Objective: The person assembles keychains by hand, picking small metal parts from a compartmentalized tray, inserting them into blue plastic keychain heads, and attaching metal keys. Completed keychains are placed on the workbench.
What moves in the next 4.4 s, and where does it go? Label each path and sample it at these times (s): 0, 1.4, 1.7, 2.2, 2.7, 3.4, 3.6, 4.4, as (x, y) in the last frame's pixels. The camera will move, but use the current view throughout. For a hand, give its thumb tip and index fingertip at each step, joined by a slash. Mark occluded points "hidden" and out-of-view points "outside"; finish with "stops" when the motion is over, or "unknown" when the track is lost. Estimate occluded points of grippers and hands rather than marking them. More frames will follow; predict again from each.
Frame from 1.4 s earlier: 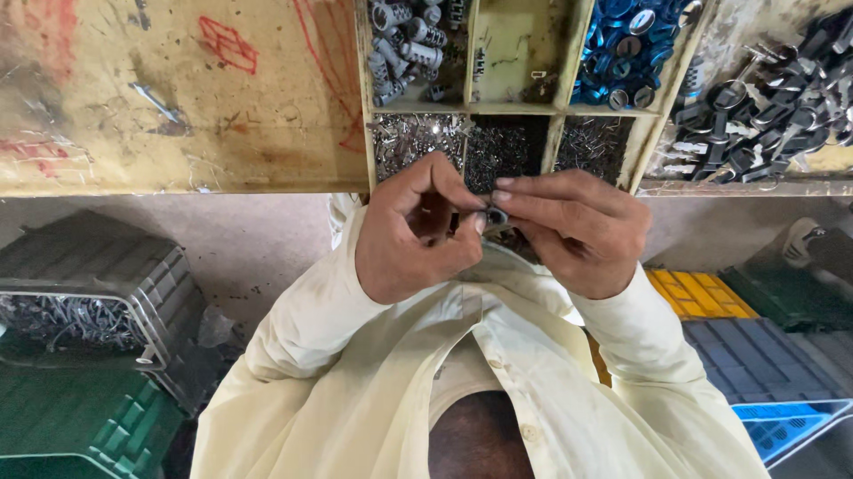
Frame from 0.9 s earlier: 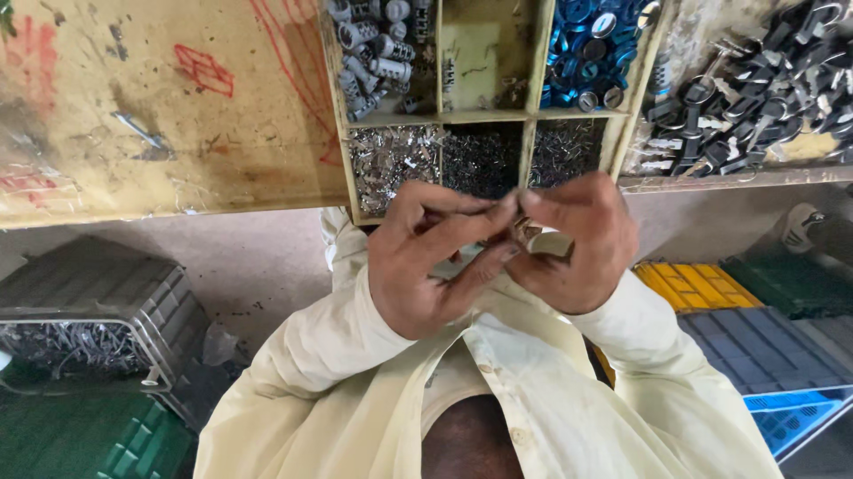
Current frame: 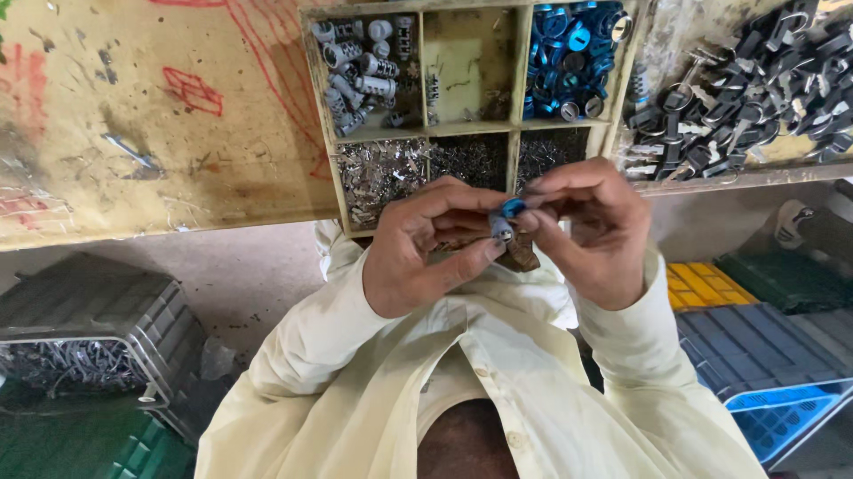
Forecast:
grey lock cylinder: (501, 228) (517, 248) (537, 243) (503, 224) (465, 209) (482, 231) hidden hidden
blue metal cap: (512, 208) (534, 252) (558, 250) (521, 230) (480, 210) (497, 228) hidden hidden
black key pair with attached lock cylinder: (645, 112) (711, 112) (662, 211) (589, 222) (532, 229) (544, 207) (510, 235) hidden
left hand: (486, 254)/(502, 207) (521, 267)/(536, 235) (537, 267)/(551, 237) (507, 241)/(522, 214) (470, 226)/(479, 197) (483, 242)/(495, 217) (485, 255)/(492, 241) (403, 205)/(397, 189)
right hand: (530, 213)/(546, 187) (721, 138)/(738, 131) (678, 204)/(686, 194) (599, 220)/(615, 216) (532, 246)/(568, 229) (542, 227)/(588, 220) (510, 241)/(550, 235) (496, 191)/(495, 167)

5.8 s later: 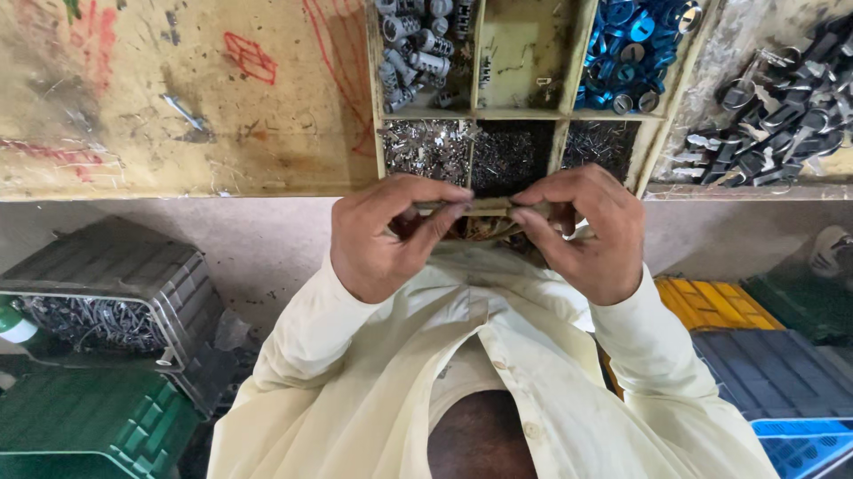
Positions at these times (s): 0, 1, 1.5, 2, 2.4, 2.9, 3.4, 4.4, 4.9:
small silver lock shutter piece: (467, 205) (529, 219) (519, 214) (525, 213) (515, 216) (564, 236) (545, 222) (555, 213) (493, 207)
left hand: (459, 206)/(459, 188) (507, 229)/(520, 213) (505, 229)/(505, 214) (507, 224)/(516, 208) (507, 225)/(514, 206) (546, 251)/(554, 224) (527, 234)/(533, 214) (540, 222)/(546, 217) (481, 229)/(476, 208)
right hand: (520, 214)/(532, 201) (542, 222)/(553, 220) (538, 216)/(541, 212) (534, 220)/(547, 209) (599, 170)/(612, 161) (600, 184)/(609, 182) (599, 194)/(608, 184) (553, 221)/(582, 224) (517, 219)/(504, 213)

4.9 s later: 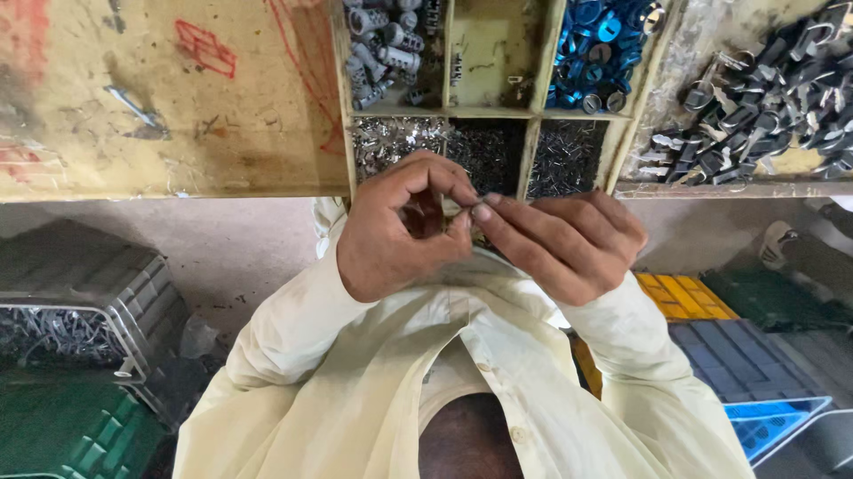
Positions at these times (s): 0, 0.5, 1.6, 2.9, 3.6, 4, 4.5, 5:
small silver lock shutter piece: (475, 206) (367, 238) (471, 223) hidden hidden hidden hidden hidden
grey lock cylinder: hidden hidden (500, 218) (476, 198) (512, 217) (516, 210) (536, 281) (522, 224)
blue metal cap: hidden hidden hidden hidden (523, 206) (524, 218) (552, 287) (540, 232)
black-headed keys on ring: (697, 96) (697, 96) (697, 96) (697, 96) (697, 96) (697, 96) (697, 96) (594, 235)
left hand: (462, 228)/(457, 207) (368, 248)/(369, 233) (456, 235)/(449, 213) (471, 225)/(483, 197) (500, 232)/(522, 196) (498, 227)/(513, 184) (534, 313)/(557, 273) (526, 242)/(542, 216)
right hand: (498, 218)/(486, 212) (413, 243)/(383, 232) (521, 223)/(529, 199) (603, 102)/(607, 93) (540, 221)/(550, 190) (539, 227)/(545, 211) (575, 299)/(569, 266) (640, 232)/(655, 211)

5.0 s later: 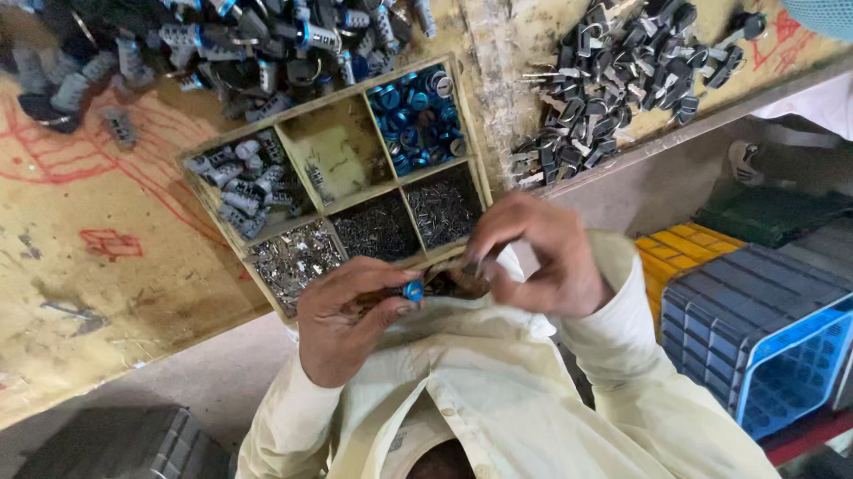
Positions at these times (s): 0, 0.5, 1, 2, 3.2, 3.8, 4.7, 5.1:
grey lock cylinder: (396, 290) (380, 312) (325, 251) hidden hidden hidden hidden hidden
blue metal cap: (414, 290) (396, 307) (324, 224) hidden hidden hidden hidden hidden
black-headed keys on ring: (482, 263) (413, 300) (355, 172) hidden hidden hidden hidden hidden
small silver lock shutter piece: hidden hidden hidden (299, 286) (283, 299) (311, 281) (363, 294) (365, 293)
left hand: (407, 304)/(410, 277) (383, 327)/(380, 301) (353, 377)/(344, 298) (297, 294)/(273, 285) (278, 309)/(270, 296) (298, 301)/(295, 283) (355, 308)/(354, 289) (352, 311)/(349, 291)
right hand: (488, 259)/(483, 241) (453, 319)/(416, 309) (370, 204)/(344, 184) (357, 275)/(353, 265) (372, 270)/(360, 263) (379, 272)/(370, 265) (379, 300)/(375, 282) (387, 299)/(383, 277)

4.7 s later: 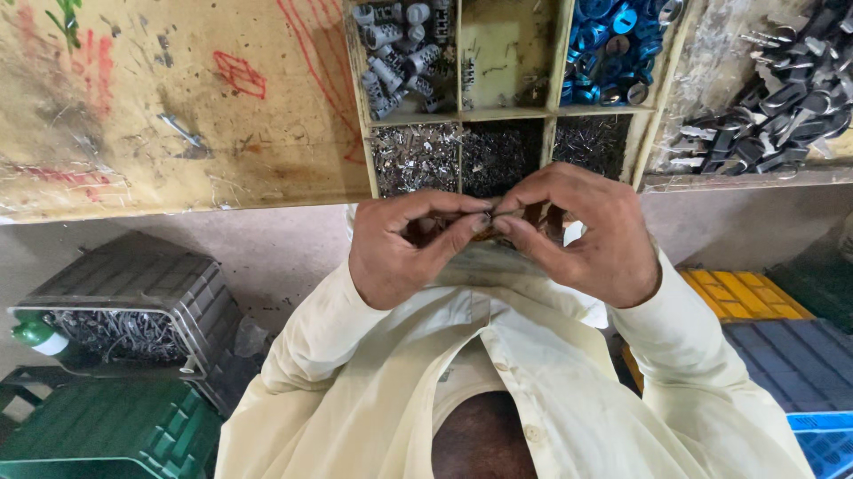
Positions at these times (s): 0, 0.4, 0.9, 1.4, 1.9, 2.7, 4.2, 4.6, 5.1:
small silver lock shutter piece: (489, 214) (495, 213) (497, 220) (492, 224) (543, 232) (585, 201) (397, 198) (475, 222) (472, 228)
grey lock cylinder: hidden hidden hidden hidden hidden hidden (429, 144) (492, 224) (485, 230)
left hand: (473, 225)/(477, 205) (476, 226)/(483, 205) (480, 230)/(485, 211) (481, 234)/(486, 222) (524, 245)/(530, 229) (561, 209)/(582, 203) (388, 214)/(377, 195) (469, 240)/(453, 225) (469, 237)/(450, 225)
right hand: (506, 227)/(510, 206) (511, 228)/(518, 204) (516, 227)/(515, 213) (582, 169)/(601, 160) (605, 180)/(619, 170) (596, 202)/(621, 202) (436, 168)/(455, 130) (500, 224)/(505, 205) (490, 235)/(498, 211)

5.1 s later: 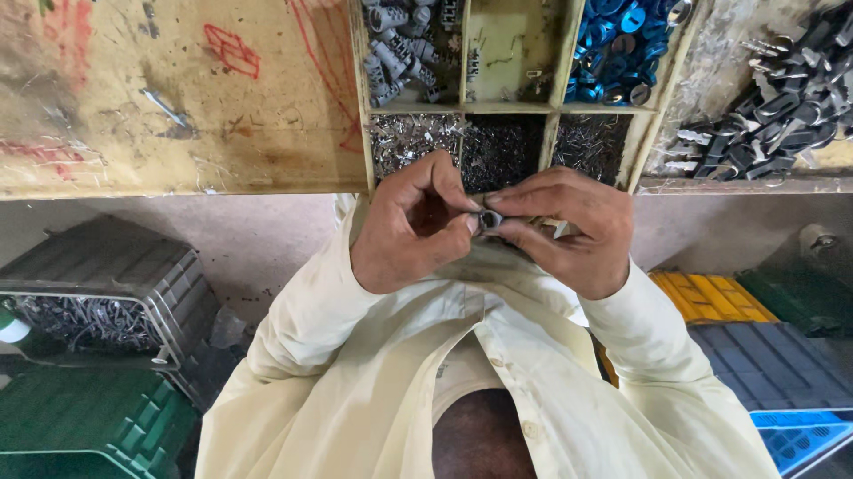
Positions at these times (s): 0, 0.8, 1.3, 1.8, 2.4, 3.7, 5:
grey lock cylinder: (489, 220) (531, 212) (515, 202) (548, 201) (544, 220) (527, 242) (707, 58)
blue metal cap: hidden hidden hidden (560, 186) (547, 230) (546, 246) (704, 77)
black-headed keys on ring: hidden hidden hidden hidden hidden (563, 243) (695, 112)
left hand: (473, 226)/(454, 213) (512, 240)/(515, 200) (495, 231)/(508, 201) (529, 216)/(551, 176) (518, 245)/(543, 223) (513, 259)/(529, 234) (430, 183)/(433, 170)
right hand: (494, 226)/(504, 201) (520, 193)/(546, 182) (634, 70)/(638, 69) (564, 195)/(578, 173) (553, 242)/(553, 232) (547, 262)/(562, 252) (484, 182)/(480, 164)

